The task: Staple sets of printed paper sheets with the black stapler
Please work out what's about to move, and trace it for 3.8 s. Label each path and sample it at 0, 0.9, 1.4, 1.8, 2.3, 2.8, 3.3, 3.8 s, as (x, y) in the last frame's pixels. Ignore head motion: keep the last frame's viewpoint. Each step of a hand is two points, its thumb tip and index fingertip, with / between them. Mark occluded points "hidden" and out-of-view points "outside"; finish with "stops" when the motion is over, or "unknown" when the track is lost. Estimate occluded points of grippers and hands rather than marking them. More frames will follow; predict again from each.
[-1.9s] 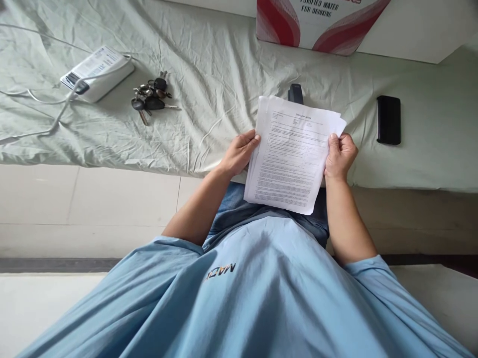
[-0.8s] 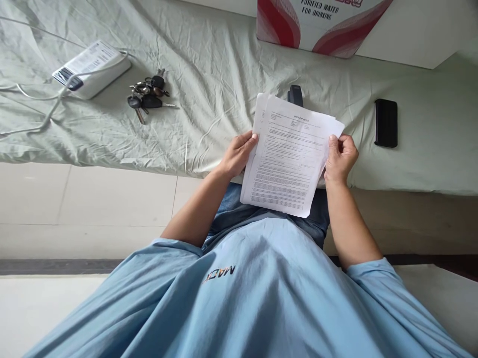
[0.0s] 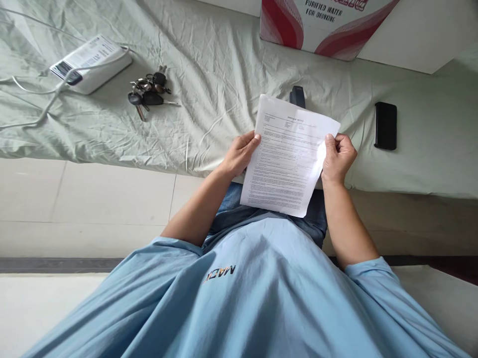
stack of printed paper sheets: (286, 156) (285, 155) (285, 148) (304, 141) (333, 143) (346, 134) (326, 161) (333, 159)
left hand: (261, 134)/(272, 140) (261, 134)/(271, 140) (250, 126)/(260, 131) (262, 134)/(270, 131) (268, 129)/(264, 115) (286, 135)/(273, 143) (303, 144)/(288, 149) (300, 130)/(298, 136)
right hand: (329, 131)/(327, 142) (320, 134)/(323, 132) (329, 184)/(319, 169) (322, 200)/(321, 184) (356, 178)/(364, 168) (348, 176)/(356, 165) (369, 168)/(383, 153) (354, 163)/(355, 164)

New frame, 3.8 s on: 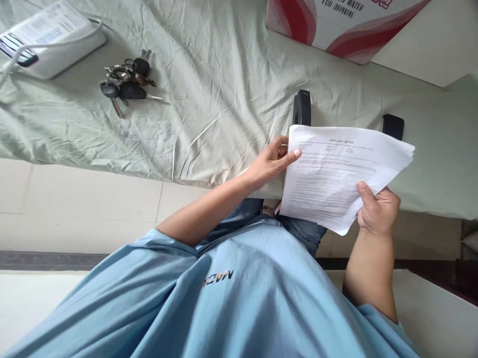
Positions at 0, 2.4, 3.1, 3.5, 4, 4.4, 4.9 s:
stack of printed paper sheets: (335, 177) (320, 180) (317, 179) (316, 181) (338, 167) (336, 130) (326, 128)
black stapler: (302, 109) (302, 109) (306, 109) (306, 110) (305, 109) (307, 56) (309, 47)
left hand: (304, 147)/(300, 148) (289, 128)/(290, 131) (305, 129)/(312, 124) (303, 128)/(311, 121) (303, 136)/(312, 111) (311, 88)/(316, 86) (310, 53)/(294, 84)
right hand: (355, 182)/(355, 181) (344, 141)/(357, 160) (349, 143)/(355, 162) (347, 147)/(348, 154) (380, 145)/(378, 145) (379, 88)/(379, 90) (360, 93)/(359, 100)

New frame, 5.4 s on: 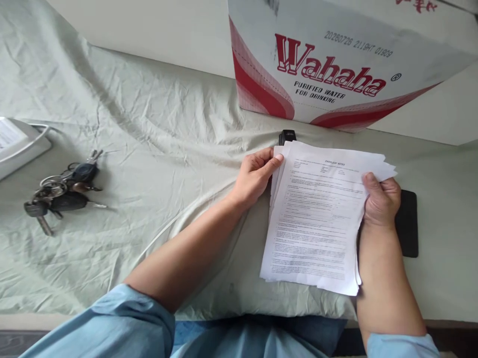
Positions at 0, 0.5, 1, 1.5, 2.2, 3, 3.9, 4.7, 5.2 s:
stack of printed paper sheets: (320, 216) (320, 218) (319, 220) (318, 222) (318, 222) (319, 222) (319, 222) (322, 232) (331, 263)
black stapler: (288, 137) (288, 137) (288, 137) (288, 137) (288, 137) (288, 137) (288, 137) (288, 137) (292, 155)
left hand: (296, 149)/(272, 171) (289, 149)/(269, 175) (294, 151)/(268, 175) (291, 151)/(278, 177) (290, 153)/(275, 177) (295, 156)/(281, 179) (299, 159)/(281, 179) (296, 160)/(276, 175) (286, 171)/(293, 165)
right hand: (363, 172)/(364, 175) (372, 172)/(373, 168) (369, 173)/(369, 171) (369, 174)/(367, 172) (375, 173)/(379, 174) (381, 176)/(384, 176) (382, 174)/(385, 179) (351, 179)/(353, 180) (347, 193)/(348, 195)

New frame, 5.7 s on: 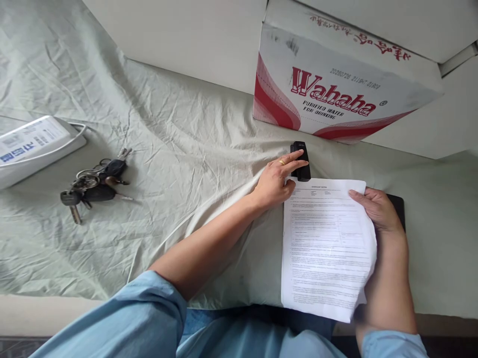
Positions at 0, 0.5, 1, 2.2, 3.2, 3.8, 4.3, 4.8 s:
stack of printed paper sheets: (328, 247) (326, 236) (324, 236) (330, 259) (317, 215) stops
black stapler: (300, 161) (299, 162) (299, 162) (301, 161) (299, 149) stops
left hand: (285, 181)/(308, 165) (280, 176)/(306, 167) (291, 178)/(308, 166) (302, 170)/(308, 158) (306, 156)/(281, 174) (306, 161)/(283, 177) stops
right hand: (347, 191)/(345, 193) (350, 189)/(348, 190) (347, 191)/(346, 194) (358, 213)/(357, 212) (369, 186)/(371, 184) (370, 187)/(370, 185) (371, 187)/(372, 190) (373, 187)/(374, 194)

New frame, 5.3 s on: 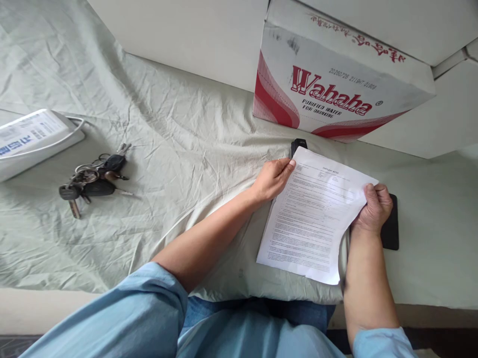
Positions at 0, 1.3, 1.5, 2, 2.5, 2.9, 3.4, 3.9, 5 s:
stack of printed paper sheets: (312, 214) (311, 213) (309, 214) (311, 213) (310, 211) (316, 226) (326, 246) (324, 233) (325, 231)
black stapler: (299, 145) (299, 145) (299, 145) (299, 145) (299, 145) (299, 145) (299, 145) (299, 145) (301, 160)
left hand: (305, 157)/(282, 175) (306, 158)/(281, 175) (306, 158)/(281, 174) (305, 157)/(283, 175) (301, 155)/(281, 173) (298, 164)/(282, 172) (289, 187)/(288, 188) (286, 174)/(290, 173) (298, 177)/(311, 174)
right hand: (367, 184)/(368, 193) (364, 183)/(364, 191) (358, 182)/(360, 186) (362, 180)/(364, 185) (352, 183)/(352, 185) (356, 190)/(358, 193) (348, 207)/(353, 208) (346, 188)/(352, 192) (348, 196)/(347, 195)

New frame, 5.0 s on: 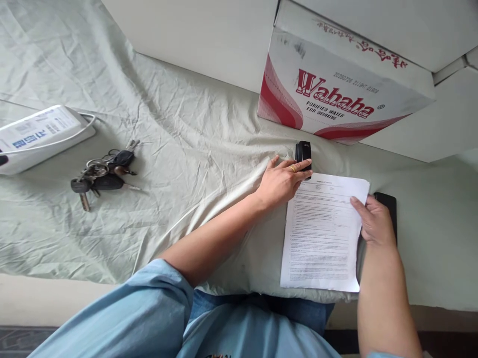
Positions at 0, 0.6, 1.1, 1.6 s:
stack of printed paper sheets: (324, 231) (323, 228) (317, 214) (316, 216)
left hand: (300, 177)/(312, 175) (288, 166)/(296, 164) (290, 164)/(287, 180) unknown
right hand: (348, 196)/(347, 195) (359, 206)/(359, 203) (348, 192)/(346, 189) (351, 193)/(355, 191)

